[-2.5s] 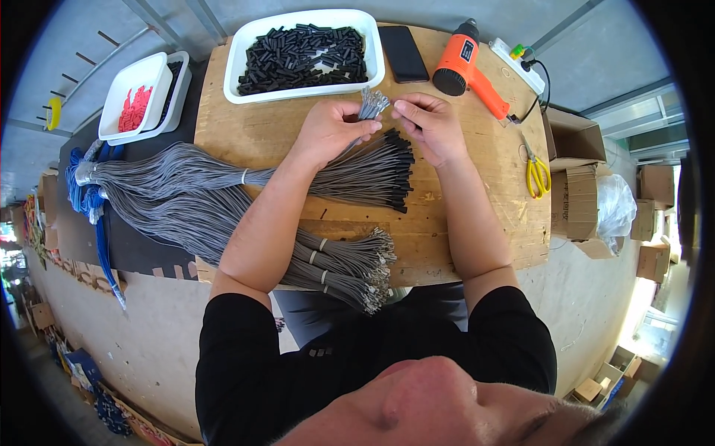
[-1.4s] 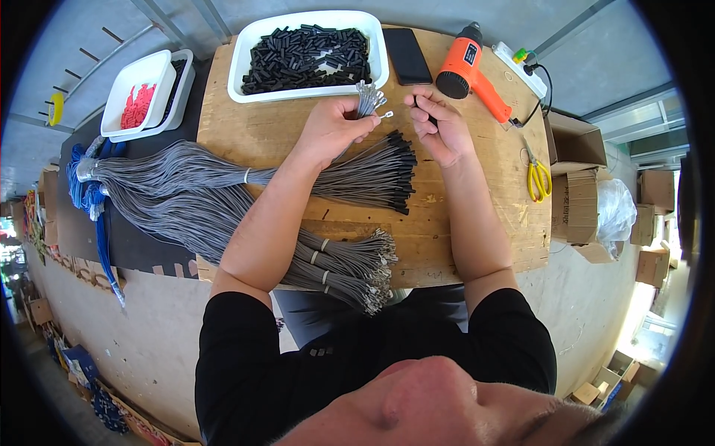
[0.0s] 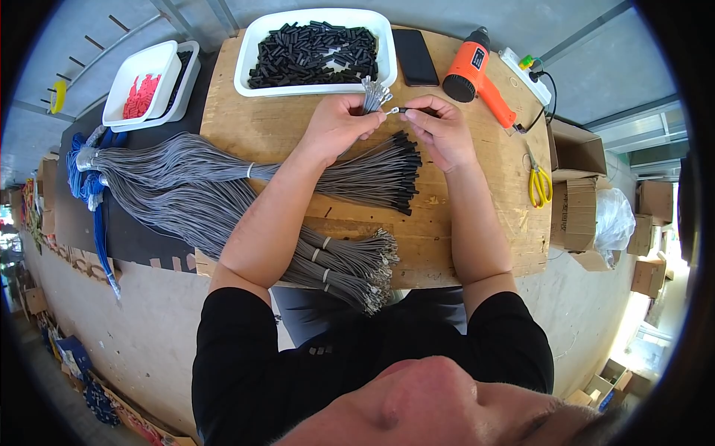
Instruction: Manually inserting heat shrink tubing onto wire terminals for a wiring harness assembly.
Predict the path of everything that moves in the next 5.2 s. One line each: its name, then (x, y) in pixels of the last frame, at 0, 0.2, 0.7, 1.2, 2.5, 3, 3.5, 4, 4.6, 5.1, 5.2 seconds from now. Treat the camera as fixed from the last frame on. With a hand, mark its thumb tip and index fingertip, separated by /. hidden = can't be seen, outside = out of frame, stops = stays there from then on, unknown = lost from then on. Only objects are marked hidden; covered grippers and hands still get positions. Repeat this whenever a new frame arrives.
handful of black heat shrink tubes: (430, 113) (430, 113) (432, 114) (428, 130) (426, 132) (433, 112) (430, 115) (433, 122) (430, 131) (431, 111) (431, 111)
black heat shrink tube: hidden hidden hidden hidden hidden hidden hidden (421, 103) (405, 109) stops
right hand: (411, 112)/(408, 105) (410, 112)/(406, 104) (411, 109)/(406, 104) (415, 105)/(409, 104) (413, 110)/(403, 111) (414, 105)/(410, 101) (405, 111)/(404, 110) (427, 101)/(418, 93) (414, 111)/(408, 101) stops

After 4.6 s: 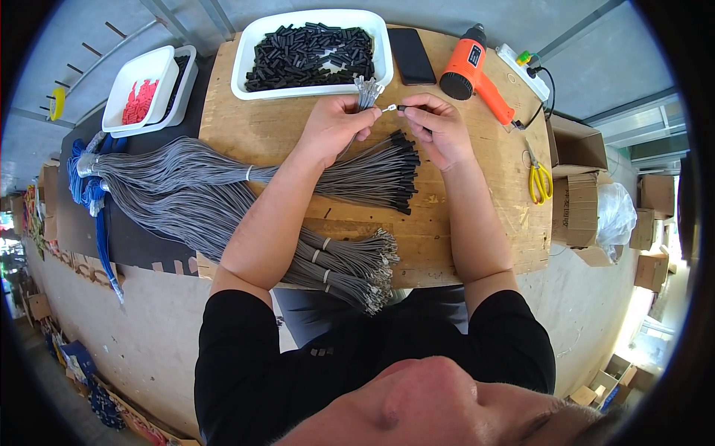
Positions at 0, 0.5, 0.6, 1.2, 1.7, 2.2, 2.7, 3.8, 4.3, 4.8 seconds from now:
handful of black heat shrink tubes: (428, 129) (428, 110) (428, 109) (429, 111) (426, 125) (422, 129) (424, 130) (436, 116) (431, 125) (427, 131)
black heat shrink tube: hidden hidden hidden hidden hidden hidden hidden (426, 104) (413, 103) (402, 109)
right hand: (410, 110)/(405, 100) (408, 109)/(405, 99) (408, 110)/(404, 99) (408, 107)/(405, 102) (418, 100)/(408, 105) (411, 106)/(402, 110) (412, 109)/(401, 110) (431, 94)/(418, 90) (422, 101)/(414, 95) (408, 111)/(404, 103)

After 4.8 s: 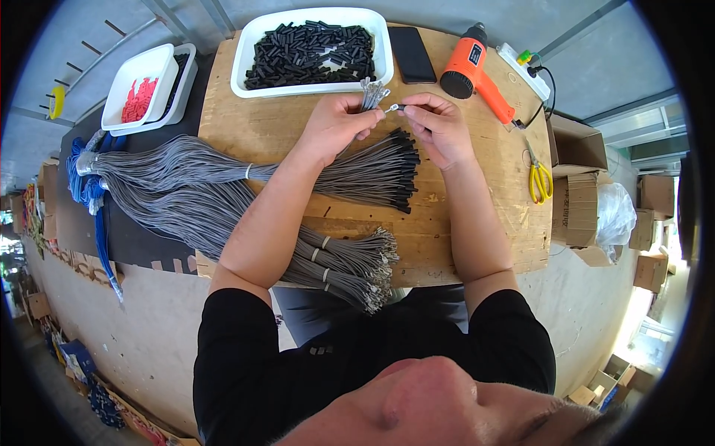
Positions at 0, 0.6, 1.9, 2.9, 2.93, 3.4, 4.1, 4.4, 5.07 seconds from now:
handful of black heat shrink tubes: (428, 129) (430, 108) (428, 121) (425, 128) (425, 128) (429, 111) (436, 117) (430, 122) (426, 128)
black heat shrink tube: hidden hidden hidden hidden hidden hidden hidden (418, 97) (401, 104)
right hand: (409, 110)/(405, 101) (410, 108)/(405, 99) (420, 98)/(411, 99) (414, 105)/(403, 108) (414, 105)/(403, 108) (408, 104)/(404, 102) (433, 95)/(422, 91) (426, 96)/(411, 98) (407, 109)/(403, 98)

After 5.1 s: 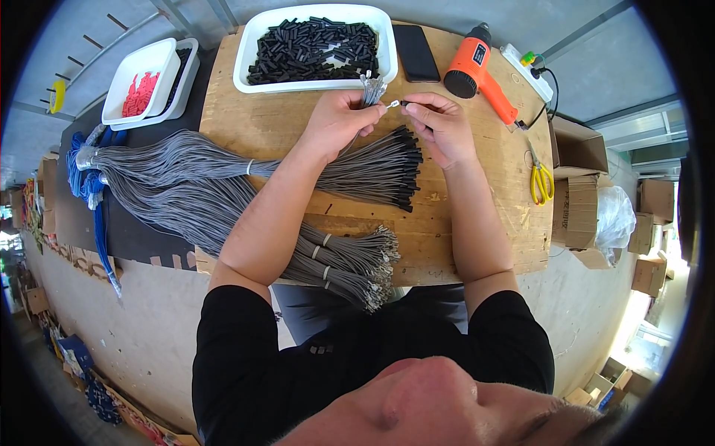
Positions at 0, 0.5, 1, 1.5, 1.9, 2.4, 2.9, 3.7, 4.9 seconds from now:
bunch of grey wires with metal terminals: (372, 90) (374, 91) (376, 95) (376, 95) (377, 99) (379, 99) (380, 98) (388, 108) (372, 92)
handful of black heat shrink tubes: (429, 127) (431, 110) (432, 110) (431, 118) (428, 123) (427, 125) (435, 122) (432, 111) (430, 109)
black heat shrink tube: (404, 103) (403, 104) (402, 108) (411, 105) (406, 108) (403, 111) (405, 120) hidden hidden
left hand: (383, 110)/(383, 111) (384, 112)/(384, 113) (386, 116)/(383, 116) (384, 116)/(384, 115) (386, 117)/(384, 118) (388, 118)/(386, 120) (387, 117)/(386, 116) (391, 124)/(391, 126) (384, 111)/(381, 116)
right hand: (410, 107)/(406, 96) (408, 109)/(405, 98) (410, 106)/(404, 99) (427, 95)/(414, 95) (419, 100)/(406, 103) (418, 102)/(408, 105) (423, 99)/(414, 95) (408, 106)/(405, 103) (411, 109)/(405, 99)

